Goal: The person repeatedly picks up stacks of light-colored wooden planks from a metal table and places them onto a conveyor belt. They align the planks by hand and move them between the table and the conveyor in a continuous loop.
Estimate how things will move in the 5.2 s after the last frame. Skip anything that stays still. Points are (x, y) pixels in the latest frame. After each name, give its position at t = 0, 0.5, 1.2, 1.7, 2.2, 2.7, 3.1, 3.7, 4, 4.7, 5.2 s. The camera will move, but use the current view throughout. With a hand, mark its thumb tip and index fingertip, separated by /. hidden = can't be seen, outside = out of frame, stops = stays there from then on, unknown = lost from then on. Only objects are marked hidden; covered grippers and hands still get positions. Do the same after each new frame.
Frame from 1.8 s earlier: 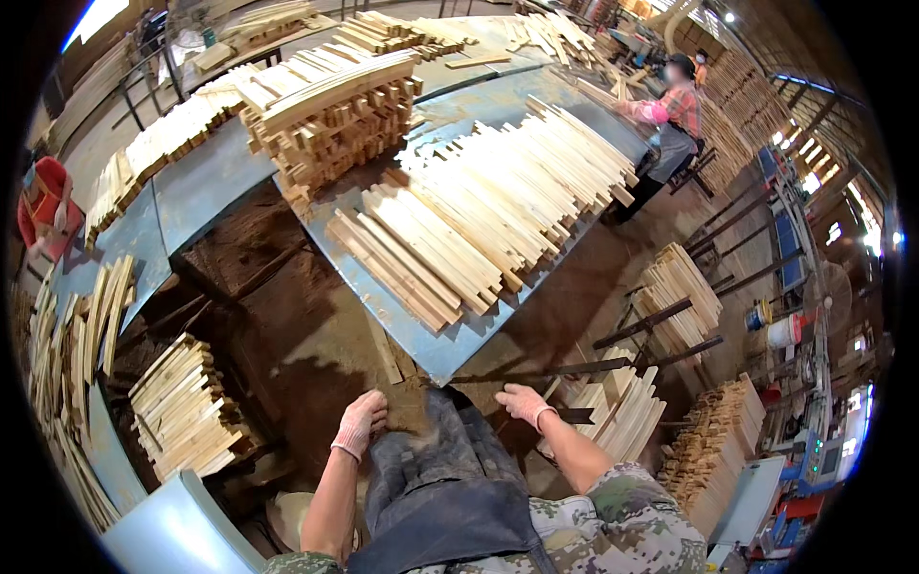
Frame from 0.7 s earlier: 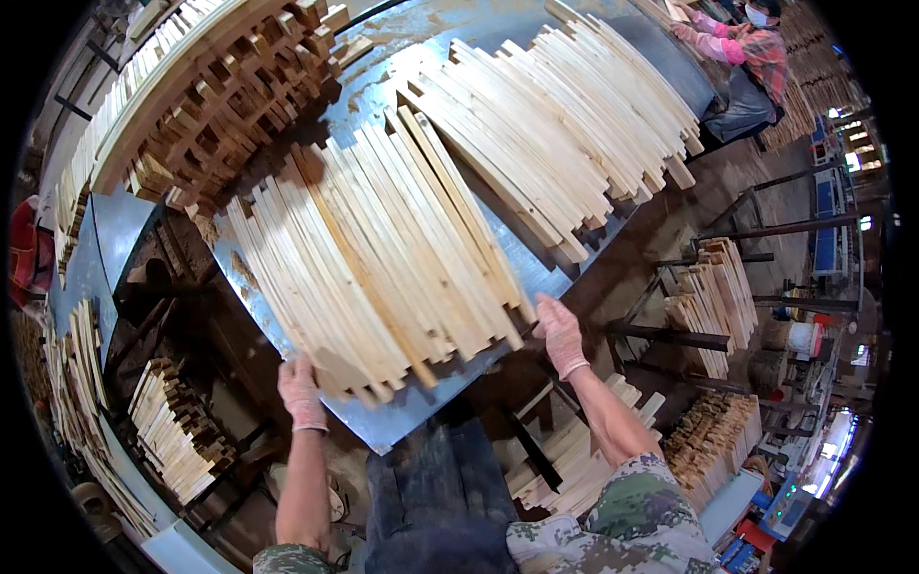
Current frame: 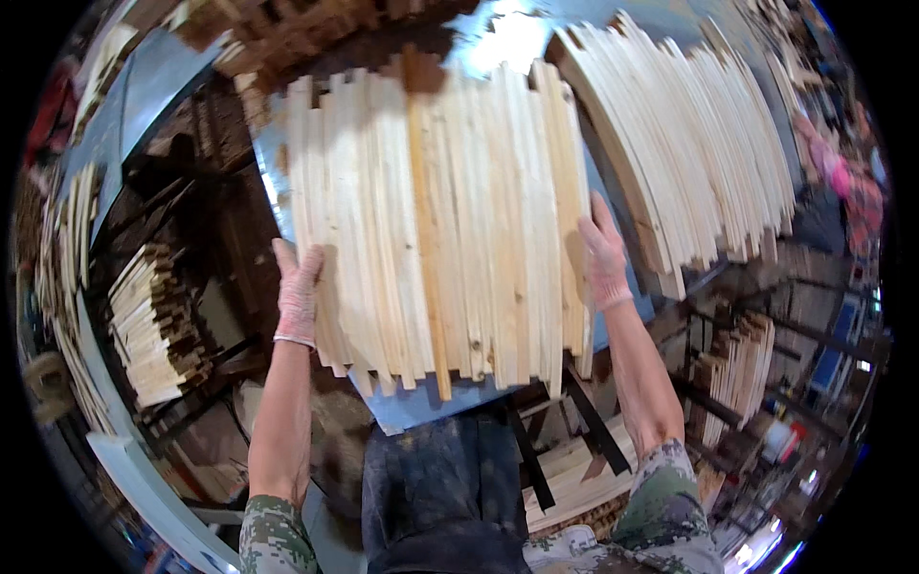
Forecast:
bundle of pale wooden planks with one orange strip: (438, 230) (411, 309) (198, 468) (229, 541) (237, 560) outside outside outside outside outside outside
left hand: (317, 247)/(286, 238) (318, 375)/(327, 351) (217, 545)/(205, 518) outside outside outside outside outside outside outside outside
right hand: (582, 218)/(588, 195) (530, 306)/(527, 283) (245, 428)/(259, 414) (178, 499)/(176, 485) (183, 526)/(183, 521) (225, 573)/(224, 567) outside/(233, 567) outside outside outside outside

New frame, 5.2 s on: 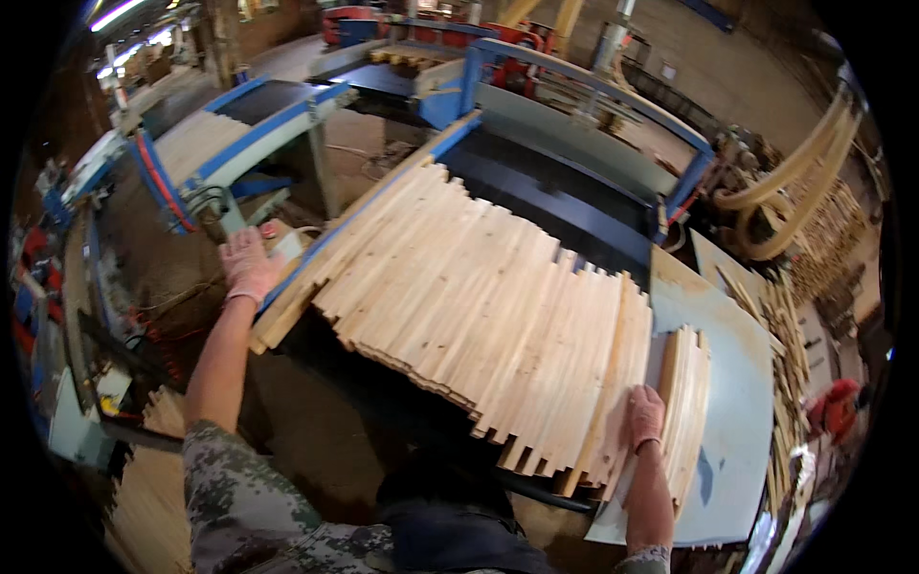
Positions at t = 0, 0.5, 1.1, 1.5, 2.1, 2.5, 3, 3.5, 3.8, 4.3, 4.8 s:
bundle of pale wooden planks with one orange strip: (567, 366) (618, 228) stops
left hand: (278, 255)/(250, 226) (381, 397)/(406, 396) (395, 499)/(385, 498) (456, 504)/(440, 501) (562, 543)/(542, 533) (629, 551)/(614, 546) outside (728, 558)/(722, 559) (753, 553)/(750, 545) (779, 533)/(778, 524) (779, 529)/(778, 520)
right hand: (639, 386)/(633, 391) (641, 388)/(647, 384) (546, 530)/(545, 513) outside outside outside outside outside outside unknown

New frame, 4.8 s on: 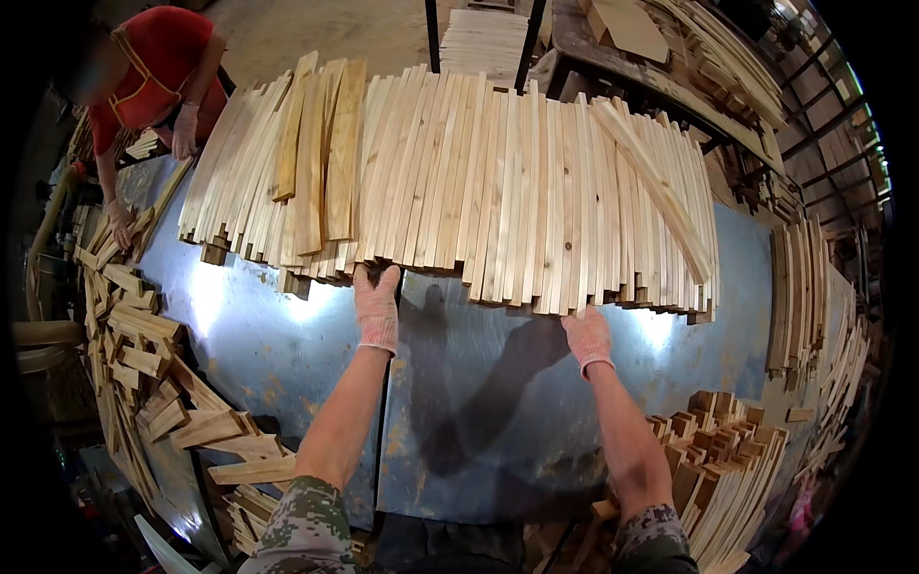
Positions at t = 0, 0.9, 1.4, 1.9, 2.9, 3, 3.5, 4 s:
bundle of pale knotty wooden planks: (481, 194) (489, 226) (475, 391) (474, 400) (437, 472) (422, 484) outside hidden
left hand: (393, 268)/(370, 258) (399, 309)/(372, 307) (358, 461)/(348, 467) (361, 379)/(340, 354) (351, 475)/(354, 441) (341, 494)/(342, 458) outside unknown
right hand: (566, 316)/(579, 315) (565, 361)/(570, 361) (522, 517)/(532, 508) (580, 414)/(605, 396) (554, 466)/(552, 449) (548, 471)/(545, 450) outside/(458, 560) outside

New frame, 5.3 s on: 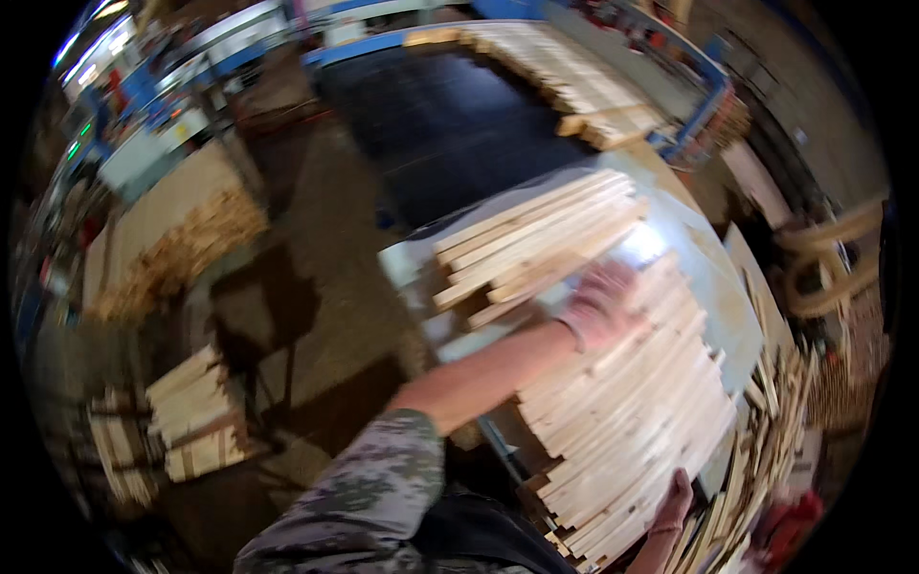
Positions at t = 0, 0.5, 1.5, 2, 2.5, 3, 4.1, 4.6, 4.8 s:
small bundle of pale wooden planks: (534, 241) (550, 254) (535, 240) stops
bundle of pale knotty wooden planks: (632, 416) (624, 368) (601, 295) stops
left hand: (633, 318)/(623, 275) (551, 261)/(536, 213) (314, 320)/(314, 325) (284, 351)/(287, 368) (292, 316)/(293, 330) (298, 322)/(300, 340) (310, 321)/(312, 336) (327, 329)/(326, 341) (333, 326)/(331, 331)
right hand: (684, 472)/(673, 461) (673, 455)/(667, 452) (533, 231)/(569, 210) (547, 237)/(578, 219) (539, 234)/(567, 218) (544, 236)/(571, 222) (560, 240)/(578, 223) (545, 226)/(568, 219) (539, 223)/(565, 217)

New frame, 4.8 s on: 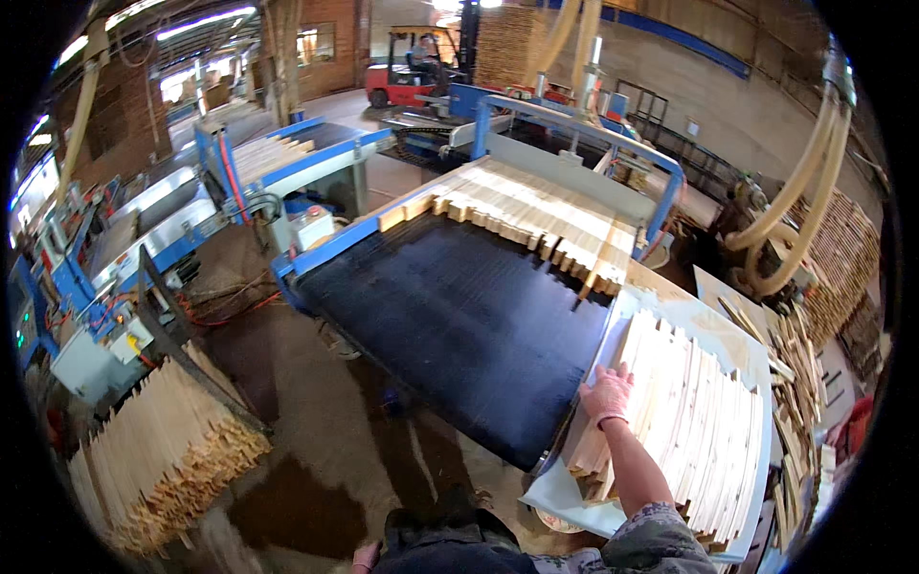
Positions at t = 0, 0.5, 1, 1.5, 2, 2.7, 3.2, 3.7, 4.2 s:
small bundle of pale wooden planks: (620, 402) (620, 402) (620, 402) (620, 402) (620, 402) (619, 393) (603, 380) (485, 294) (381, 231)
bundle of pale knotty wooden planks: (696, 430) (696, 430) (696, 430) (696, 430) (696, 430) (702, 420) (687, 412) (570, 330) (441, 261)
left hand: (383, 543)/(381, 547) (391, 523)/(389, 526) (394, 517)/(393, 521) (390, 521)/(389, 525) (381, 472)/(385, 476) (583, 426)/(572, 398) (588, 420)/(574, 375) (460, 329)/(451, 299) (378, 257)/(365, 238)
right hand: (584, 386)/(601, 369) (580, 385)/(597, 371) (581, 385)/(597, 371) (580, 386)/(597, 371) (588, 384)/(606, 362) (750, 461)/(753, 469) (738, 459)/(726, 478) (647, 402)/(653, 421) (534, 328)/(553, 346)

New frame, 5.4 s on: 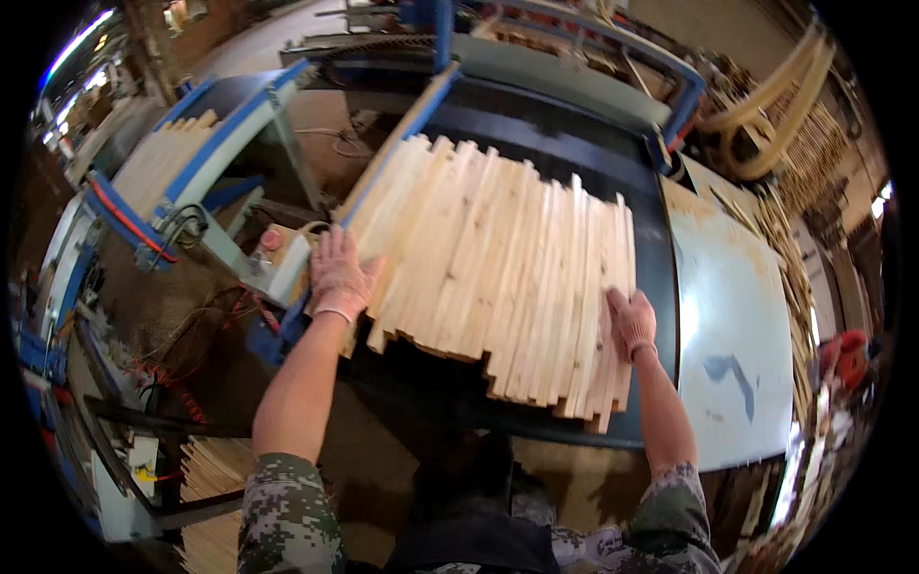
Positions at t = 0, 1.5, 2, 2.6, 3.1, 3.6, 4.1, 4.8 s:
left hand: (382, 259)/(349, 228) (631, 511)/(623, 504) (690, 513)/(682, 507) (722, 509)/(715, 503) (754, 488)/(746, 487) (786, 465)/(779, 464) (803, 443)/(802, 432) (813, 426)/(816, 412)
right hand: (616, 293)/(629, 300) (604, 550)/(592, 551) outside (651, 556)/(647, 556) (739, 517)/(735, 516) (764, 501)/(762, 501) (795, 498)/(791, 505) (788, 526)/(787, 532)

